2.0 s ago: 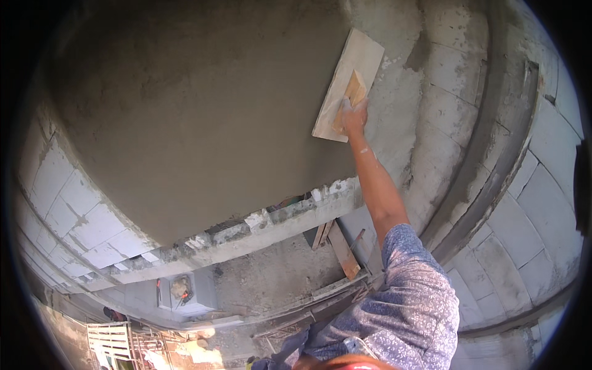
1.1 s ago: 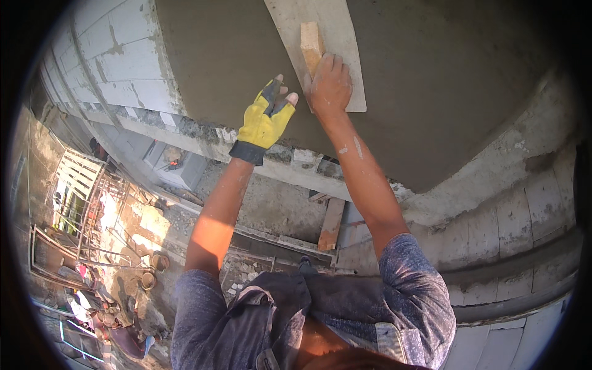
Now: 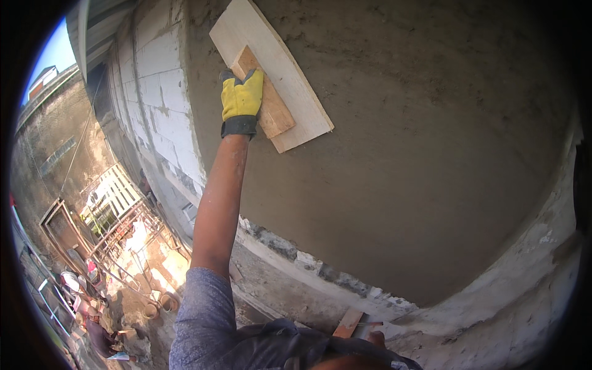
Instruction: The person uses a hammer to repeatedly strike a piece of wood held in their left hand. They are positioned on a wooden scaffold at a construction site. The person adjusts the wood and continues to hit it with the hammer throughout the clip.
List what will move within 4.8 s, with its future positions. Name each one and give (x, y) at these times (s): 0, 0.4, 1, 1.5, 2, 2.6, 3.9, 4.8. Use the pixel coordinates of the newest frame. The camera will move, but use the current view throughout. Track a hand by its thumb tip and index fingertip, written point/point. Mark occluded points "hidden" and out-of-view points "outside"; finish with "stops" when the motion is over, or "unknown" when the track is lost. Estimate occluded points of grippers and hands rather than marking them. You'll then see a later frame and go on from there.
wooden plastering float with block handle: (269, 80) (276, 95) (210, 145) (187, 172) (184, 162) (200, 233) (229, 231) (271, 253)
left hand: (258, 73)/(236, 74) (261, 88)/(238, 87) (198, 142)/(194, 140) (157, 152)/(164, 149) (147, 139)/(159, 135) (192, 239)/(197, 230) (162, 182)/(164, 168) (226, 215)/(213, 202)
right hand: (365, 328)/(366, 330) (338, 322)/(337, 323) (342, 332)/(343, 334) (337, 331)/(339, 333) (331, 331)/(334, 333) (259, 256)/(250, 253) (257, 238)/(250, 243) (286, 265)/(280, 271)

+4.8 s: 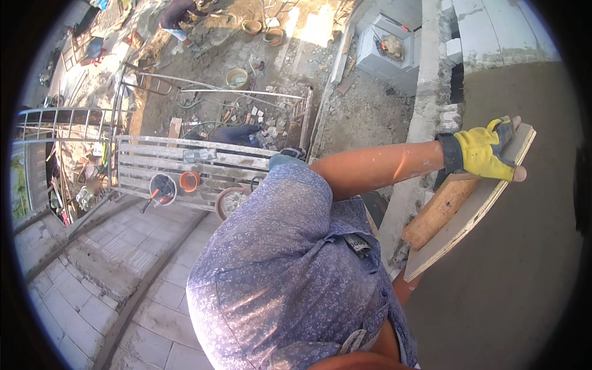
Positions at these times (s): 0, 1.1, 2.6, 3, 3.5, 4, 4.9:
wooden plastering float with block handle: (462, 205) (470, 231) (448, 161) (436, 173) (476, 180) (476, 159) (443, 103)
left hand: (520, 179)/(509, 130) (463, 242)/(506, 214) (432, 20)/(433, 21) outside outside outside outside
right hand: (439, 210)/(428, 198) (477, 222)/(513, 205) (451, 232)/(452, 216) (447, 262)/(475, 250) (474, 251)/(500, 231) (450, 237)/(489, 227) (423, 179)/(480, 175)

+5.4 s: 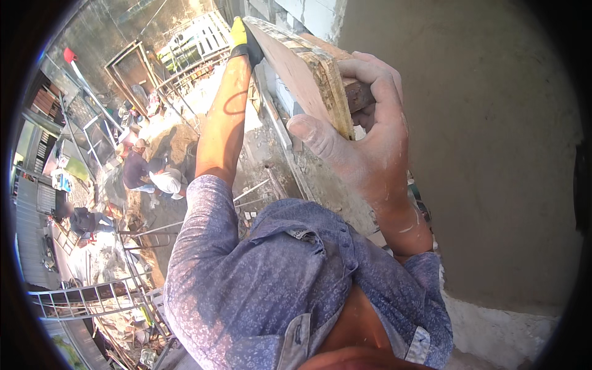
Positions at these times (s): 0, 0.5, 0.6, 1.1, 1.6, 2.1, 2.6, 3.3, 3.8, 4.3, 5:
wooden plastering float with block handle: (307, 76) (304, 70) (304, 71) (271, 108) (279, 91) (289, 128) (325, 110) (298, 120) (234, 145) (185, 149) (126, 136)
left hand: (233, 21)/(257, 16) (229, 8)/(256, 2) (231, 7)/(260, 2) (233, 22)/(239, 20) outside (268, 16)/(289, 18) (294, 166)/(286, 114) (250, 183)/(248, 176) (191, 217)/(176, 206) (153, 201)/(149, 181) (108, 150)/(116, 139)
right hand: (295, 126)/(343, 65) (296, 133)/(352, 66) (297, 134)/(355, 66) (285, 219)/(308, 123) (303, 125)/(319, 94) (293, 138)/(305, 138) (325, 113)/(317, 109) (352, 84)/(322, 66) (276, 77)/(257, 84) (193, 85)/(183, 93) (247, 172)/(251, 176)

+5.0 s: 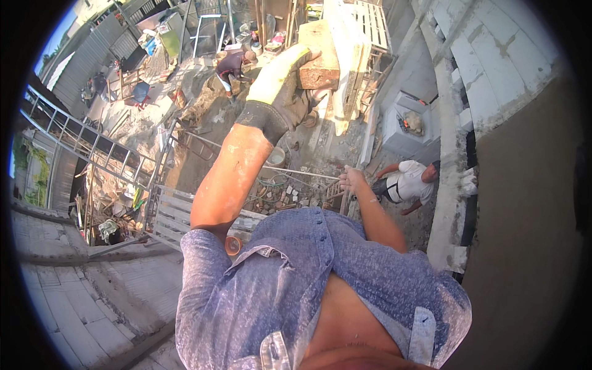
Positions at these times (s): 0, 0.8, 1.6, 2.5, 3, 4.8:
wooden plastering float with block handle: (338, 57) (361, 39) (350, 36) (327, 90) (388, 111) (137, 226)
left hand: (309, 49)/(318, 48) (316, 19)/(332, 24) (312, 24)/(327, 26) (267, 141)/(283, 122) (321, 164)/(315, 126) (150, 257)/(153, 262)
right hand: (345, 164)/(343, 169) (350, 167)/(347, 172) (350, 168)/(348, 173) (386, 34)/(378, 38) (395, 60)/(377, 48) (141, 203)/(144, 200)

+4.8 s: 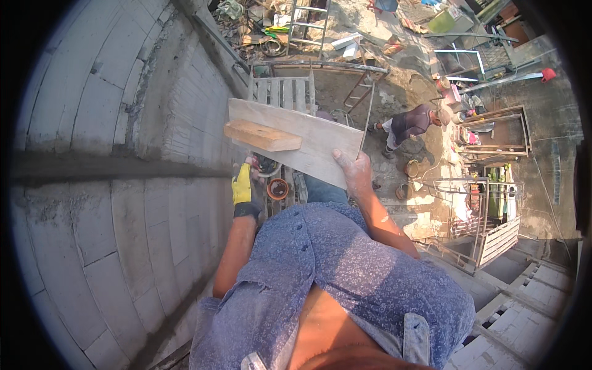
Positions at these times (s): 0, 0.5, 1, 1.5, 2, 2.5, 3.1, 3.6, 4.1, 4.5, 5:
wooden plastering float with block handle: (291, 141) (220, 49) (198, 49) (176, 174) (239, 155) (309, 99) (297, 135) (296, 145) (304, 145) stops
claw hammer with orange handle: hidden hidden hidden (257, 151) (257, 151) (257, 151) (256, 156) (256, 159) (262, 146) (289, 148) (277, 142)
left hand: (251, 162)/(241, 156) (211, 70)/(223, 56) (196, 50)/(198, 40) (176, 169)/(174, 167) (252, 141)/(260, 160) (317, 87)/(320, 94) (302, 131)/(305, 138) (299, 152)/(303, 158) (309, 150)/(312, 156) (304, 156)/(308, 163) (309, 151)/(311, 158)
right hand: (333, 151)/(333, 143) (284, 45)/(275, 36) (254, 23)/(236, 17) (274, 48)/(270, 51) (251, 51)/(252, 52) (267, 72)/(264, 85) (270, 146)/(267, 155) (246, 151)/(241, 154) (260, 133)/(259, 137) (286, 138)/(287, 142) (287, 134)/(285, 138)

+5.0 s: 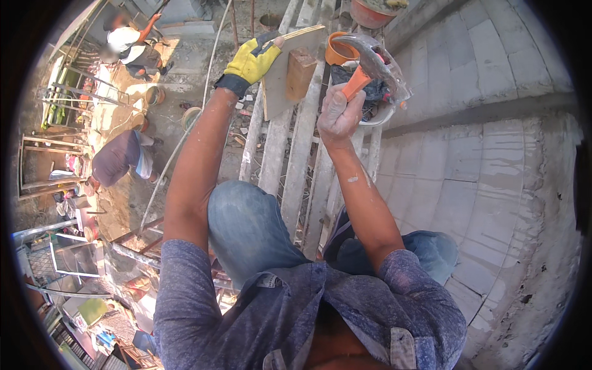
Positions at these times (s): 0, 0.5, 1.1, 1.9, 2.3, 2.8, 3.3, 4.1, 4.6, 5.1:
wooden plastering float with block handle: (292, 70) (290, 80) (295, 77) (284, 75) (282, 79) (289, 74) (289, 76) (289, 101) (269, 73) (278, 80)
claw hammer with orange handle: (357, 81) (311, 82) (342, 72) (398, 108) (312, 73) (370, 66) (320, 75) (335, 95) (291, 76) (401, 123)
left hand: (284, 43)/(281, 41) (294, 50)/(286, 44) (292, 38)/(283, 38) (275, 37)/(273, 32) (275, 37)/(273, 33) (275, 36)/(271, 33) (286, 38)/(274, 39) (290, 42)/(281, 48) (258, 51)/(251, 54) (262, 52)/(262, 47)
right hand: (330, 92)/(332, 93) (307, 102)/(318, 102) (325, 91)/(335, 92) (323, 88)/(333, 91) (312, 97)/(322, 94) (327, 77)/(333, 83) (316, 99)/(327, 98) (328, 113)/(338, 111) (286, 103)/(294, 100) (323, 98)/(334, 99)

